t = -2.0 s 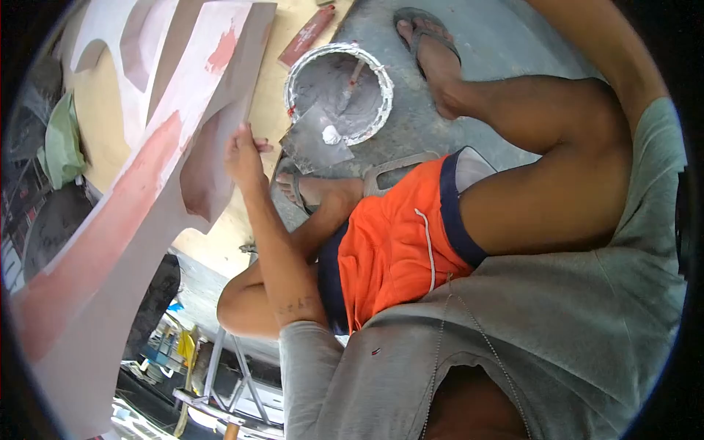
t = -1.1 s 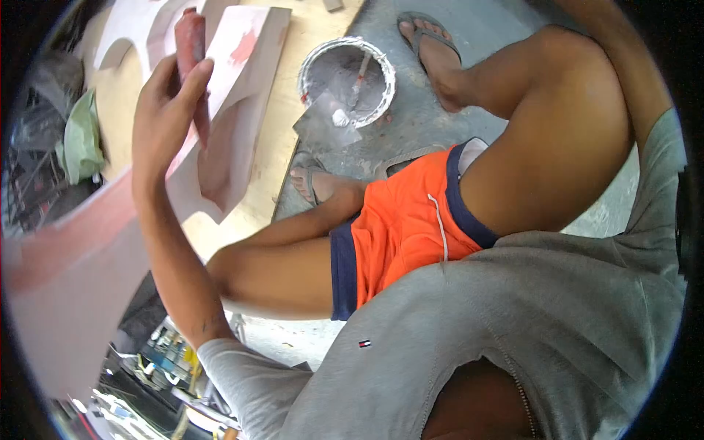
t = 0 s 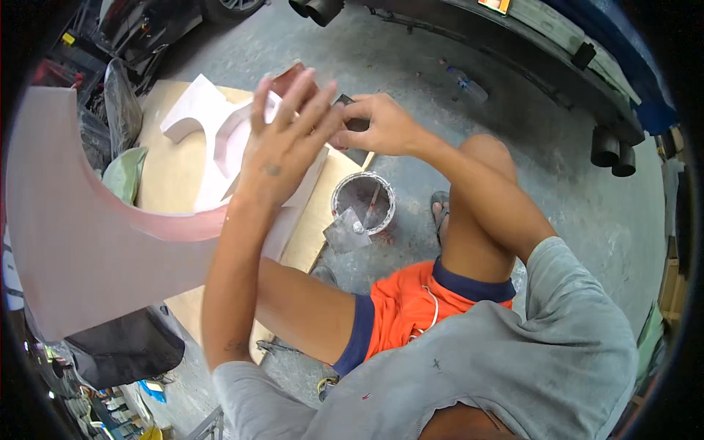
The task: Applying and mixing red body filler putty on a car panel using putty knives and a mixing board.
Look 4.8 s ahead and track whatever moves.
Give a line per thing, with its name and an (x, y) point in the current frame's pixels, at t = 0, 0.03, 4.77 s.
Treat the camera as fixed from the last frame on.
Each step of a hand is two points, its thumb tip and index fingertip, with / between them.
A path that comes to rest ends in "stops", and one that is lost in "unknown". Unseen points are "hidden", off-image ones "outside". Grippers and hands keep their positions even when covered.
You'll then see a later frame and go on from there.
red hardener tube: (293, 84) (293, 85) (317, 221)
left hand: (317, 135)/(326, 108) (319, 130)/(322, 101) (277, 218)/(274, 226)

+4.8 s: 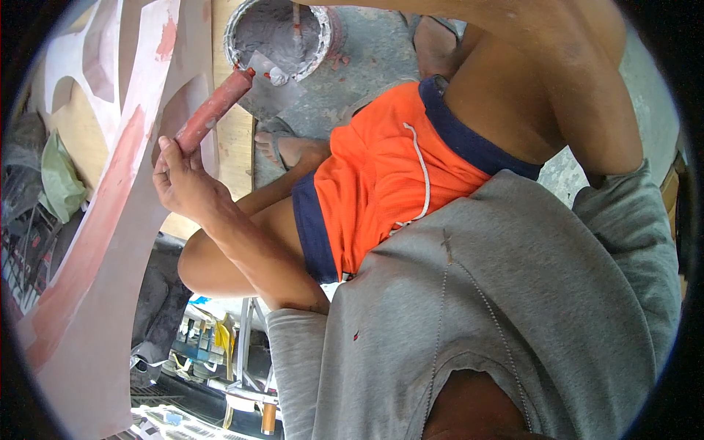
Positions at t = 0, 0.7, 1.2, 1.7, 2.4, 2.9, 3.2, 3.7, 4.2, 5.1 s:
red hardener tube: (211, 113) (205, 27) (215, 24) (215, 24) (215, 24) (215, 24) (215, 24) (215, 24) hidden hidden
square metal mixing plate: (269, 88) (269, 88) (269, 88) (212, 110) (55, 255) (41, 137) (33, 158) (16, 200) (41, 108) (83, 133)
metal putty spreader blade: hidden hidden hidden outside (86, 89) (118, 18) (136, 29) (97, 4) hidden hidden
left hand: (162, 142)/(169, 147) (167, 55)/(185, 49) (197, 107)/(211, 108) (213, 120)/(212, 101) (81, 182)/(68, 143) (66, 102)/(57, 82) (61, 109)/(51, 92) (38, 145)/(40, 120) (72, 79)/(72, 53) (101, 106)/(122, 71)

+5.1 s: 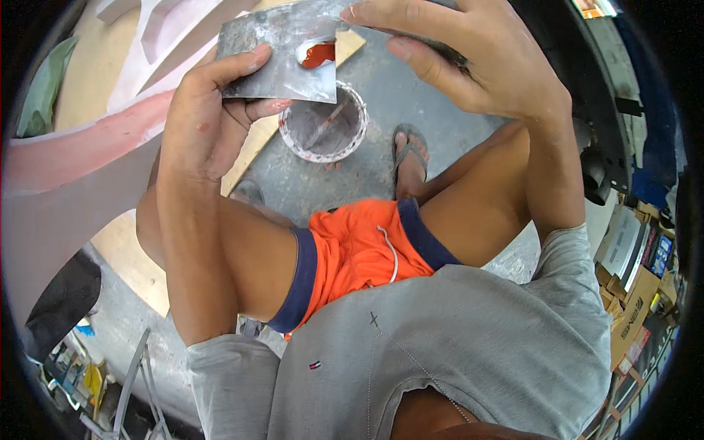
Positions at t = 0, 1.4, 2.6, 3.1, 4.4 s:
square metal mixing plate: (279, 53) (325, 98) (319, 51) (320, 56) (333, 63)
metal putty spreader blade: (412, 31) (410, 54) (413, 16) (420, 12) (441, 79)
left hand: (253, 52)/(274, 49) (316, 87)/(320, 61) (314, 55)/(314, 35) (315, 54)/(317, 39) (310, 77)/(306, 41)
right hand: (404, 37)/(356, 12) (432, 85)/(430, 73) (427, 89)/(402, 69) (436, 95)/(413, 68) (446, 25)/(422, 57)

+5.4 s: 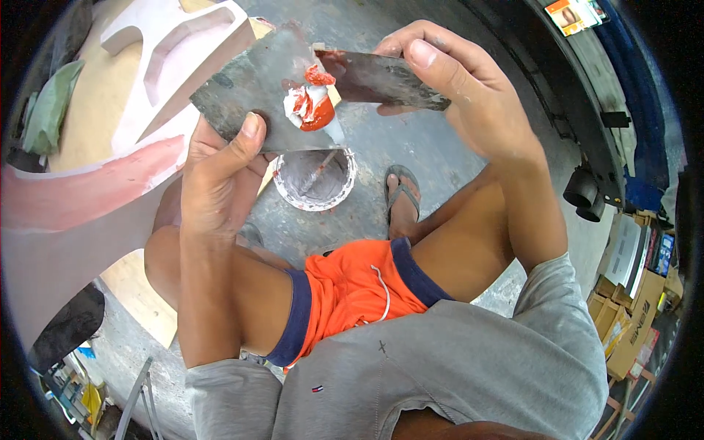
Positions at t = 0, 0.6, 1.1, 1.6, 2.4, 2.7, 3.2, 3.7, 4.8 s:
square metal mixing plate: (267, 93) (264, 73) (249, 75) (207, 72) (249, 88) (237, 93) (260, 98) (219, 82) (226, 105)
metal putty spreader blade: (380, 79) (346, 73) (339, 52) (362, 34) (363, 135) (383, 56) (328, 98) (318, 163) (332, 89)
left hand: (249, 114)/(256, 76) (256, 97)/(269, 58) (239, 97)/(252, 64) (179, 96)/(192, 63) (218, 109)/(244, 59) (230, 99)/(223, 71) (263, 102)/(255, 71) (220, 89)/(207, 68) (226, 112)/(209, 88)
right hand: (405, 50)/(371, 67) (344, 142)/(339, 79) (332, 121)/(309, 79) (348, 100)/(325, 57) (377, 46)/(339, 103) (386, 72)/(355, 40) (362, 106)/(302, 85) (344, 161)/(298, 162) (355, 110)/(300, 79)

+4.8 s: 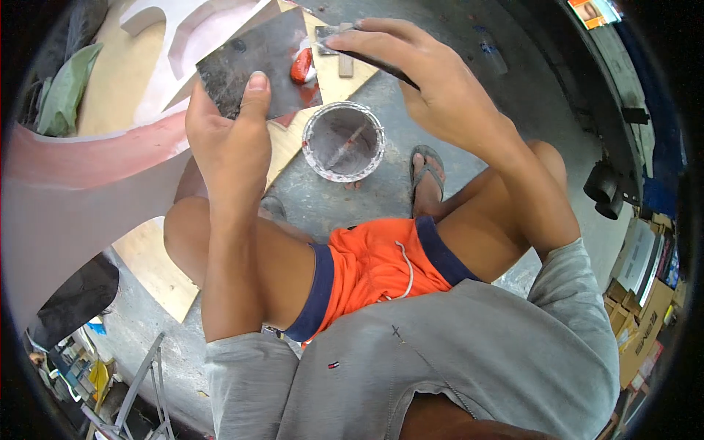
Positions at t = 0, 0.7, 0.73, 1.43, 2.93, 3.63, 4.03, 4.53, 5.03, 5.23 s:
square metal mixing plate: (262, 68) (259, 60) (261, 60) (246, 70) (307, 87) (283, 69) (285, 71) (306, 74) (309, 68) (308, 75)
metal putty spreader blade: (368, 57) (331, 83) (334, 86) (323, 67) (413, 50) (401, 42) (423, 37) (385, 49) (420, 32) (390, 46)
left hand: (263, 74)/(244, 53) (255, 73)/(243, 56) (252, 75)/(240, 59) (237, 87)/(256, 79) (306, 84)/(305, 67) (278, 74)/(281, 50) (290, 68)/(287, 47) (312, 70)/(311, 53) (308, 64)/(306, 47) (310, 69)/(308, 52)
right hand: (390, 79)/(337, 45) (361, 110)/(307, 96) (360, 114)/(308, 100) (330, 123)/(294, 95) (413, 101)/(390, 85) (442, 78)/(391, 51) (435, 95)/(386, 81) (414, 86)/(374, 79) (431, 78)/(393, 69) (429, 87)/(377, 75)

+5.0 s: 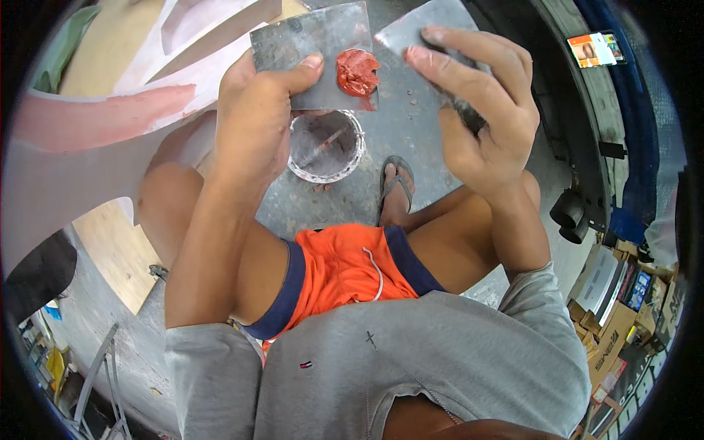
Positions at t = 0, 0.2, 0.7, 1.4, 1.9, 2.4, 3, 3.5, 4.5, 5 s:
square metal mixing plate: (315, 59) (312, 66) (333, 85) (325, 81) (327, 77) (320, 77) (302, 70) (292, 66) (278, 61) (275, 40)
metal putty spreader blade: (435, 46) (401, 53) (453, 57) (425, 69) (433, 69) (394, 73) (383, 65) (374, 67) (354, 66) (352, 54)
left hand: (316, 55)/(315, 38) (316, 61)/(315, 44) (324, 73)/(329, 60) (320, 75)/(328, 57) (315, 73)/(324, 62) (320, 74)/(315, 50) (301, 66)/(303, 48) (293, 61)/(296, 42) (272, 61)/(281, 46) (268, 43)/(282, 31)
right hand: (433, 90)/(403, 75) (428, 99)/(384, 78) (462, 99)/(431, 78) (463, 120)/(415, 95) (458, 113)/(425, 54) (437, 109)/(390, 97) (412, 109)/(376, 103) (389, 118)/(356, 107) (383, 104)/(340, 78) (366, 97)/(348, 49)

